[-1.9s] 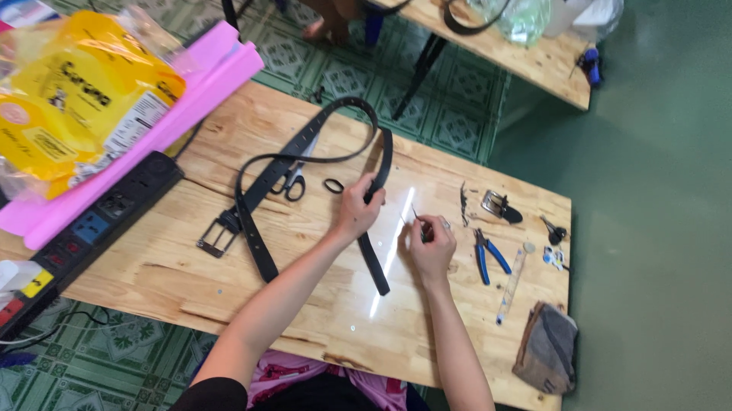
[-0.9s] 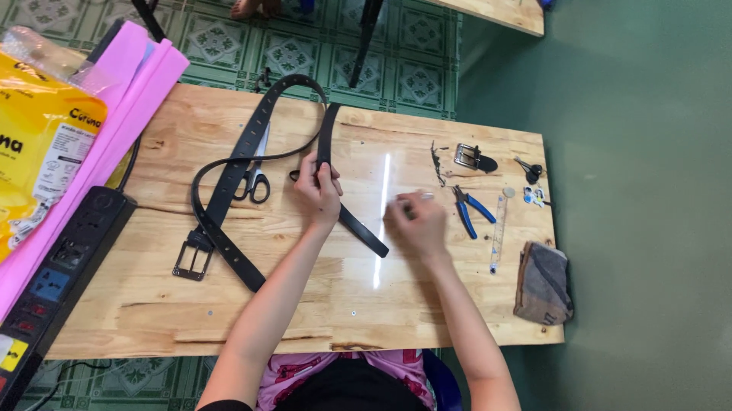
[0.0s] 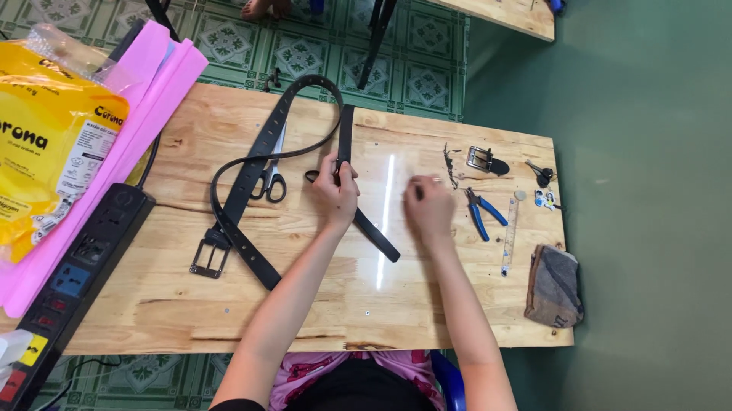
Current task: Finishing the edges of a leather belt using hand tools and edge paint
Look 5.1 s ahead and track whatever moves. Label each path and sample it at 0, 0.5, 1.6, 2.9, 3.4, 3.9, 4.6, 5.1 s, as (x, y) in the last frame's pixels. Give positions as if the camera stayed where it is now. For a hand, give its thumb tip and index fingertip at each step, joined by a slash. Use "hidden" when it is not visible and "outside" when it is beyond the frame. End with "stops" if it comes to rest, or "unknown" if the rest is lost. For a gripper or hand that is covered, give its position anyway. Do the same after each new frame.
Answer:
short black leather strap: (340, 188) (340, 188) (339, 185) (338, 185) (342, 188) (354, 187) (364, 188) (369, 188)
small green-handled screwdriver: (417, 191) (413, 207) (430, 197) (413, 192) (433, 184) (405, 199) (414, 191) (416, 193)
left hand: (341, 164)/(347, 156) (342, 165)/(348, 155) (341, 164)/(347, 155) (341, 161)/(345, 150) (347, 163)/(351, 156) (367, 163)/(367, 175) (389, 178)/(386, 164) (383, 172)/(388, 171)
right hand: (408, 186)/(410, 182) (402, 203)/(404, 200) (422, 192)/(424, 187) (396, 187)/(399, 185) (423, 179)/(426, 178) (397, 196)/(400, 195) (406, 188)/(413, 184) (406, 186)/(408, 180)

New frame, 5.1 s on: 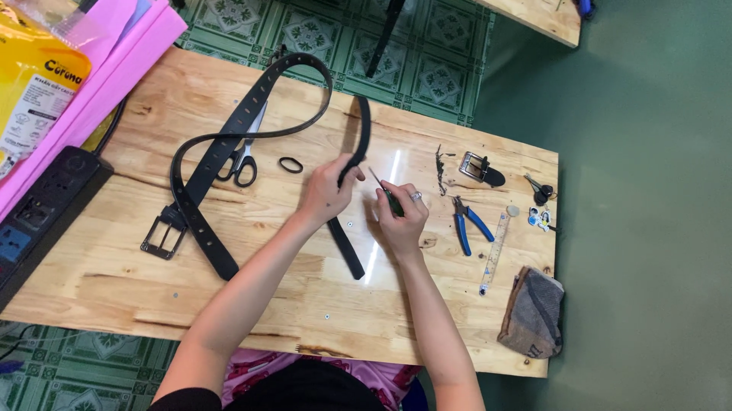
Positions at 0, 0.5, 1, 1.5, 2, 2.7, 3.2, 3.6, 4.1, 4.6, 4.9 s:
short black leather strap: (341, 185) (349, 189) stops
left hand: (357, 168)/(364, 168) (365, 177)/(364, 178) stops
right hand: (379, 187)/(382, 182) (378, 189)/(379, 184) (379, 192)/(375, 187) (379, 192)/(377, 182) (385, 206)/(379, 190) stops

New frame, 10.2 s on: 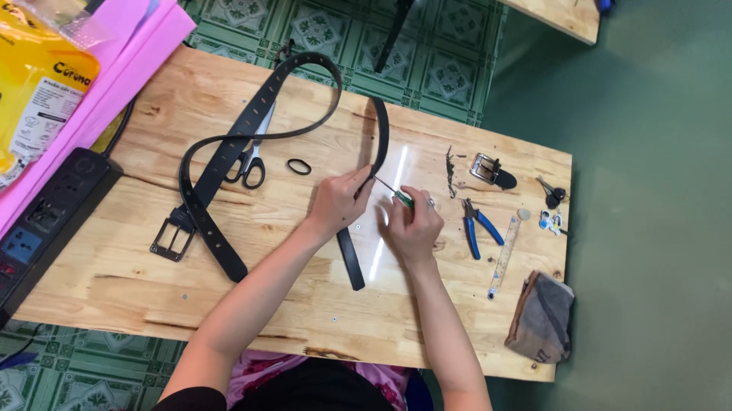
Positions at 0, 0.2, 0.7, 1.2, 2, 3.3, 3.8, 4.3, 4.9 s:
small green-handled screwdriver: (399, 195) (396, 197) (393, 200) (383, 185) (383, 181) (381, 179) stops
left hand: (370, 181)/(373, 170) (368, 178)/(375, 167) (371, 179)/(378, 166) (359, 175)/(369, 164) (359, 175)/(365, 160) (357, 172)/(364, 153) (356, 173)/(367, 157) (358, 170)/(368, 152) (356, 171)/(365, 158)
right hand: (396, 197)/(401, 191) (396, 199)/(397, 193) (393, 201)/(385, 198) (393, 198)/(384, 182) (379, 179)/(372, 175) (376, 174)/(372, 171) (385, 181)/(378, 170) (362, 176)/(374, 170) (376, 167)/(366, 176)

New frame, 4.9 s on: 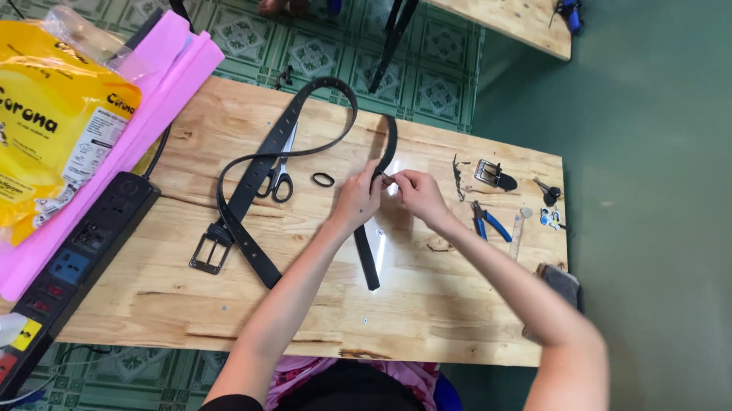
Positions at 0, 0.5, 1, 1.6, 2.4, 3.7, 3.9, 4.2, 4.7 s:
short black leather strap: (369, 196) (368, 198) (381, 209) (379, 210) (369, 202) (376, 204) (379, 205) (401, 211) (402, 209)
small green-handled screwdriver: (399, 184) (427, 208) (431, 209) (430, 209) (431, 209) (424, 214) (424, 216) (435, 220) (434, 219)
left hand: (379, 178)/(387, 167) (386, 180)/(391, 184) (398, 195)/(393, 193) (398, 194)/(396, 193) (389, 186)/(384, 175) (395, 189)/(387, 189) (402, 196)/(386, 195) (412, 212)/(411, 204) (409, 210)/(409, 210)
right hand: (397, 175)/(388, 183) (417, 203)/(410, 200) (424, 203)/(419, 201) (423, 202)/(419, 201) (423, 201)/(418, 200) (414, 206)/(412, 201) (415, 208)/(414, 203) (413, 217)/(426, 195) (407, 215)/(421, 190)

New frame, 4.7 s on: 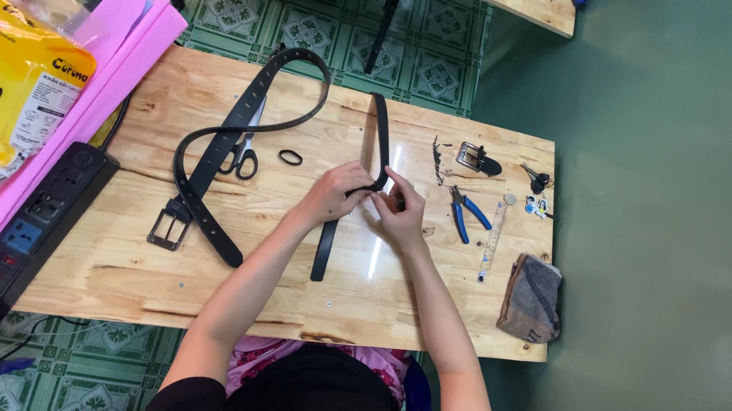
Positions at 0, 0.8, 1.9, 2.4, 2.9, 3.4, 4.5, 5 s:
short black leather strap: (366, 188) (372, 191) (354, 181) (350, 183) (347, 182) (351, 182) (359, 184) (351, 187)
left hand: (373, 190)/(373, 190) (371, 188)/(371, 196) (355, 168)/(371, 158) (366, 173)/(370, 159) (363, 171)/(360, 173) (365, 170)/(367, 167) (369, 181)/(367, 183) (363, 183)/(370, 167)
right hand: (372, 195)/(385, 168) (369, 197)/(377, 179) (380, 188)/(379, 176) (389, 189)/(390, 178) (381, 187)/(381, 174) (386, 187)/(381, 173) (394, 193)/(384, 182) (384, 194)/(375, 183)

